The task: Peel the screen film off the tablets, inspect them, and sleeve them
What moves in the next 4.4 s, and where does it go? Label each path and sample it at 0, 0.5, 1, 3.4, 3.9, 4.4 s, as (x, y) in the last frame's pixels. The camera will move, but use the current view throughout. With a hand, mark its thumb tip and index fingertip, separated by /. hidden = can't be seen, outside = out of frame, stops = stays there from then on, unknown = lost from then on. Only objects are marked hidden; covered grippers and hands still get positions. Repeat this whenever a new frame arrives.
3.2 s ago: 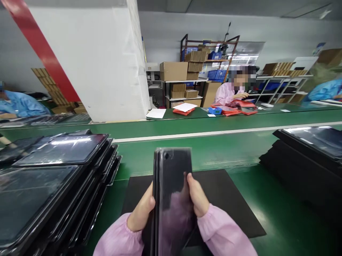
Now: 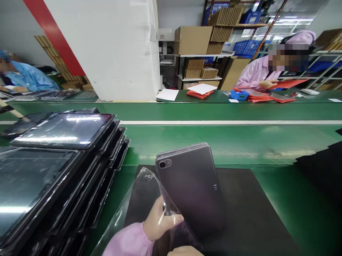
gray tablet: (191, 191) (191, 200) (202, 222) (267, 195) stops
gray tablet: hidden hidden (174, 212) hidden (182, 211) (232, 218)
left hand: (183, 217)/(180, 196) (180, 207)/(174, 195) (177, 202)/(174, 204) unknown

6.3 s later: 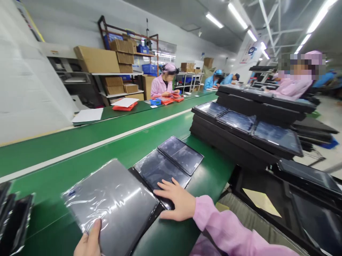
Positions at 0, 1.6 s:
gray tablet: (160, 174) (148, 163)
gray tablet: (111, 208) (138, 195)
clear screen film with white label: (160, 174) (148, 163)
left hand: (99, 217)/(100, 223) (122, 210)/(117, 197)
right hand: (158, 213)/(153, 190) (139, 187)/(129, 180)

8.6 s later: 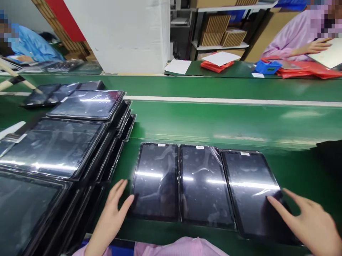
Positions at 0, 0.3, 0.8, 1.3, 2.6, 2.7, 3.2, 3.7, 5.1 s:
clear screen film with white label: (156, 181) (156, 181) (158, 179) (152, 188) (155, 190) (154, 191) (153, 181) (127, 178) (154, 183)
left hand: (130, 193)/(126, 180) (135, 212)/(134, 187) (142, 213)/(134, 184) (143, 216)/(135, 183) (138, 226)/(135, 190) (134, 215)/(134, 191) (130, 204)/(131, 194) (132, 200)/(130, 191) (183, 217)/(190, 205)
right hand: (271, 192)/(284, 184) (218, 167)/(218, 152) (169, 145)/(170, 143) (174, 157)/(177, 159) (177, 164)/(177, 165) (175, 171)/(172, 171) (151, 149)/(138, 140) (153, 135)/(149, 135) (221, 163)/(220, 164)

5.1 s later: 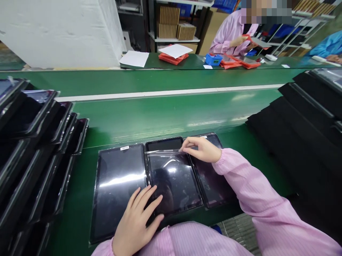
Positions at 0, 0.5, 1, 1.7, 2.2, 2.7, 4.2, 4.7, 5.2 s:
clear screen film with white label: (172, 179) (199, 185) (175, 177) (157, 177) (171, 173) stops
clear screen film with white label: (213, 174) (213, 174) (213, 174) (213, 174) (213, 174) (213, 174) (231, 189) (223, 181) (206, 175)
left hand: (158, 211)/(162, 197) (156, 210)/(146, 185) (152, 202)/(146, 184) (151, 199)/(145, 181) (168, 200)/(181, 187) (197, 191)/(201, 179) unknown
right hand: (183, 149)/(183, 150) (209, 153)/(217, 152) (194, 143)/(193, 136) (172, 138)/(167, 129) (195, 134)/(190, 129) (214, 138)/(211, 136) (298, 203)/(290, 202) (257, 178)/(245, 172) (203, 140)/(193, 128)

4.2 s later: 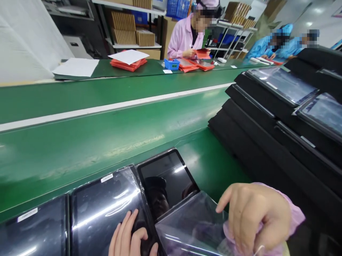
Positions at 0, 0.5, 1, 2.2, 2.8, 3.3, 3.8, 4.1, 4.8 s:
gray tablet: (174, 199) (174, 199) (174, 199) (174, 199) (176, 206) (159, 229) (121, 248) (117, 254) outside
gray tablet: (110, 217) (110, 217) (110, 217) (110, 217) (110, 217) (100, 254) hidden hidden hidden
gray tablet: (35, 231) (35, 231) (35, 231) (35, 231) hidden hidden hidden outside outside
clear screen film with white label: (35, 231) (35, 231) (35, 231) (35, 231) hidden hidden hidden outside outside
clear screen film with white label: (110, 217) (110, 217) (110, 217) (110, 217) (110, 217) (101, 253) hidden hidden hidden
clear screen film with white label: (192, 228) (175, 230) (156, 222) (170, 201) (176, 197) (164, 211) (130, 227) hidden hidden
right hand: outside (207, 231)/(188, 228) (147, 170)/(135, 154) (194, 200)/(189, 183) (205, 216)/(204, 202) (197, 236)/(195, 229) outside (165, 231)/(167, 233) (139, 236)/(145, 196)

